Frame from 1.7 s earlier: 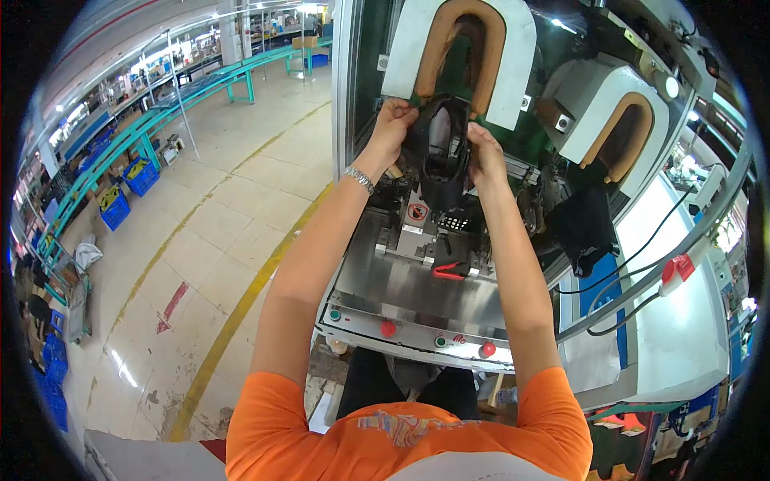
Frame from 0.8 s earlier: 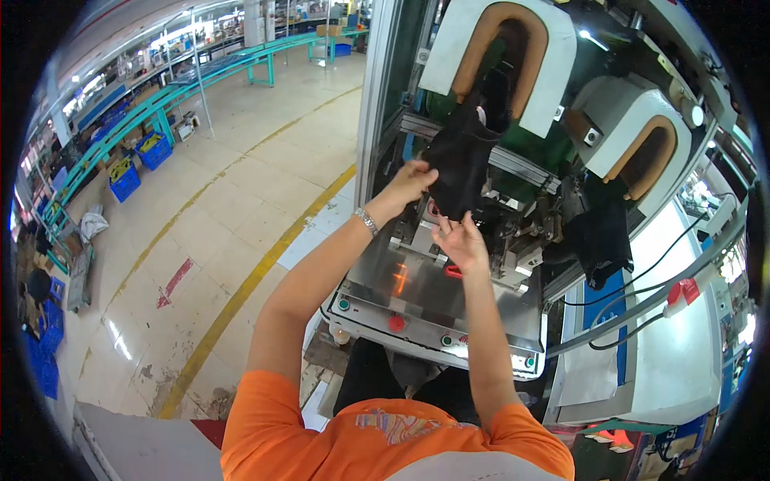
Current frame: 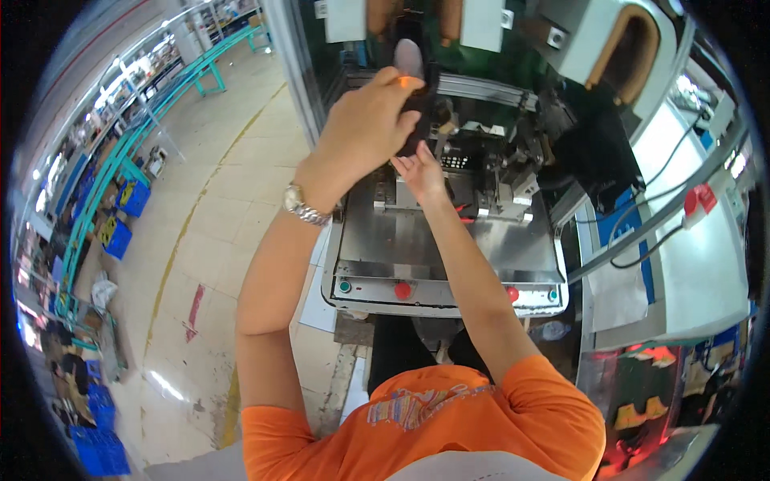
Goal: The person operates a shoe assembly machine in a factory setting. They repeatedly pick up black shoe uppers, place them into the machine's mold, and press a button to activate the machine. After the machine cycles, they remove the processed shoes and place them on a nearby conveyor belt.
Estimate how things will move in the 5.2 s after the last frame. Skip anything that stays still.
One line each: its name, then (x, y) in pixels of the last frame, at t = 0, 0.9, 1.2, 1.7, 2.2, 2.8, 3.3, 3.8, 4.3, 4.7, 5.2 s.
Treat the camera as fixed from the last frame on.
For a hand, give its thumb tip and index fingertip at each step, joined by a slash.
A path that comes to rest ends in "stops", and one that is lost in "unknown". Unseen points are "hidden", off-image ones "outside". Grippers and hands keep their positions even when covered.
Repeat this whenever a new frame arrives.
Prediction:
black shoe upper: (411, 84) (408, 69) (408, 70) (426, 89) stops
black shoe upper: (598, 156) (598, 156) (598, 156) (598, 156) (600, 157) (608, 265) (512, 349) (545, 349) (562, 358) (612, 412) (621, 420)
left hand: (408, 117)/(413, 94) (403, 166)/(413, 115) (401, 170)/(414, 118) (397, 180)/(403, 141) (337, 287)/(320, 280) (439, 304)/(421, 268) (510, 312)/(518, 309) (533, 318)/(537, 328) (563, 332)/(560, 341) (601, 317)/(608, 294) (647, 327)/(670, 305)
right hand: (422, 143)/(416, 145) (424, 136)/(416, 140) (420, 140)/(412, 143) (439, 167)/(436, 160) (631, 191)/(639, 172) (627, 289)/(636, 272) (557, 305)/(579, 274) (557, 362)/(556, 355) (569, 363)/(566, 361) (599, 404)/(596, 406) (619, 408)/(617, 410)

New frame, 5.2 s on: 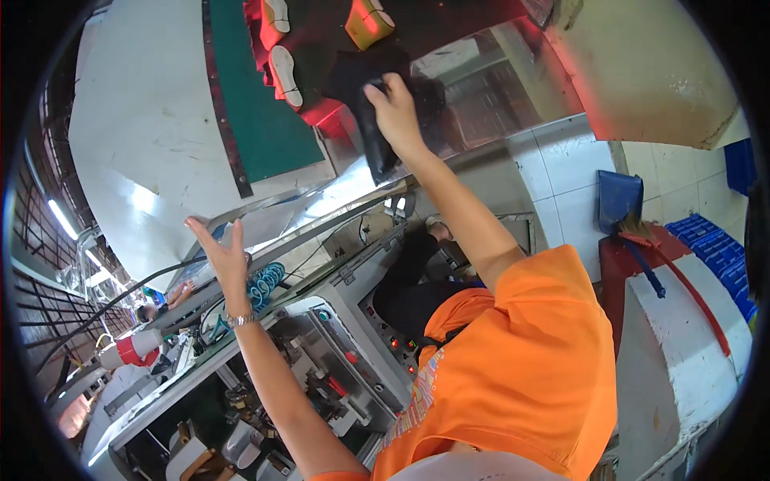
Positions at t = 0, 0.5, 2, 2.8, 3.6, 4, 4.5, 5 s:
black shoe upper: (373, 102) (316, 66) hidden (247, 55) stops
black shoe upper: outside outside (283, 66) (261, 74) (329, 111) outside outside (237, 434)
left hand: (238, 220)/(192, 217) (251, 223)/(198, 213) (253, 217)/(200, 205) (298, 263)/(272, 250) (406, 361)/(404, 349) (345, 372)/(329, 337) (298, 470)/(269, 455) (251, 452)/(245, 452)
right hand: (367, 89)/(374, 82) (338, 98)/(346, 85) (282, 23)/(276, 17) (410, 231)/(400, 236) (402, 14)/(400, 3) (328, 363)/(319, 351) (246, 441)/(245, 428) (214, 410)/(215, 410)

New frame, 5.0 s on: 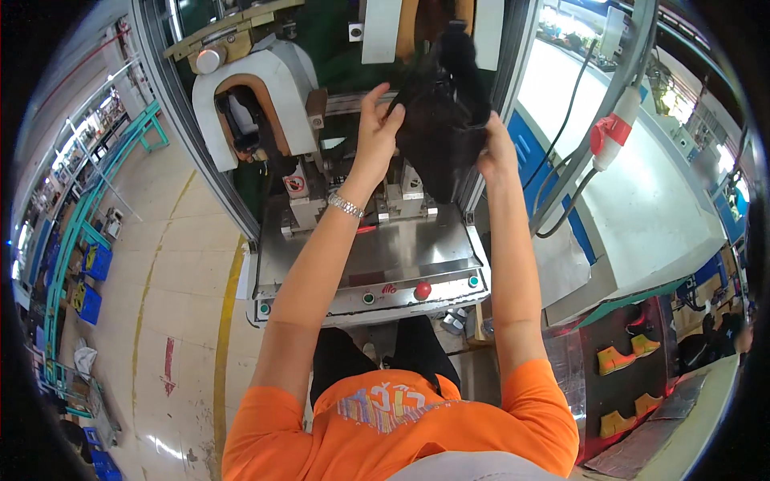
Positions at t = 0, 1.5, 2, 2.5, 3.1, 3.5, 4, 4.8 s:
black shoe upper: (250, 126) (250, 126) (250, 126) (264, 117) (373, 274) (528, 343) (616, 332) (624, 320)
black shoe upper: (443, 118) (437, 121) (436, 103) stops
left hand: (402, 110)/(391, 89) (452, 218)/(464, 178) (404, 193)/(409, 170) (224, 94)/(219, 85) (373, 172)/(365, 166) (561, 285)/(568, 264) (465, 274)/(469, 267) (400, 294)/(397, 277)
right hand: (480, 112)/(474, 110) (439, 181)/(429, 176) (450, 201)/(450, 197) (477, 283)/(494, 271) (376, 345)/(402, 249) (541, 337)/(525, 322) (607, 339)/(599, 354) (480, 267)/(486, 263)

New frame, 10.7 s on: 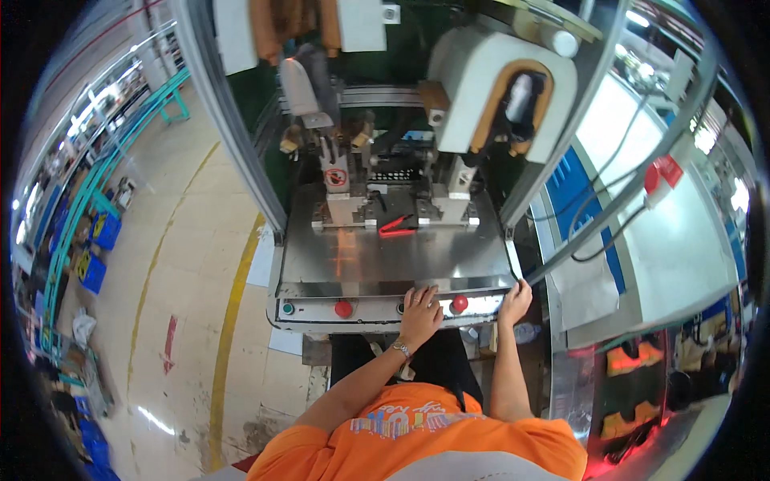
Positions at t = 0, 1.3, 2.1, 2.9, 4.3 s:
black shoe upper: (517, 108) (517, 108) (517, 108) (517, 108) (555, 394)
black shoe upper: hidden (615, 386) (644, 385) (400, 263) (400, 263)
left hand: (440, 307)/(435, 305) (427, 308)/(428, 294) (431, 308)/(435, 300) (408, 319)/(409, 311) (476, 367)/(470, 371)
right hand: (516, 283)/(521, 279) (591, 364)/(597, 368) (659, 394)/(662, 389) (570, 210)/(587, 188) (578, 392)/(576, 394)

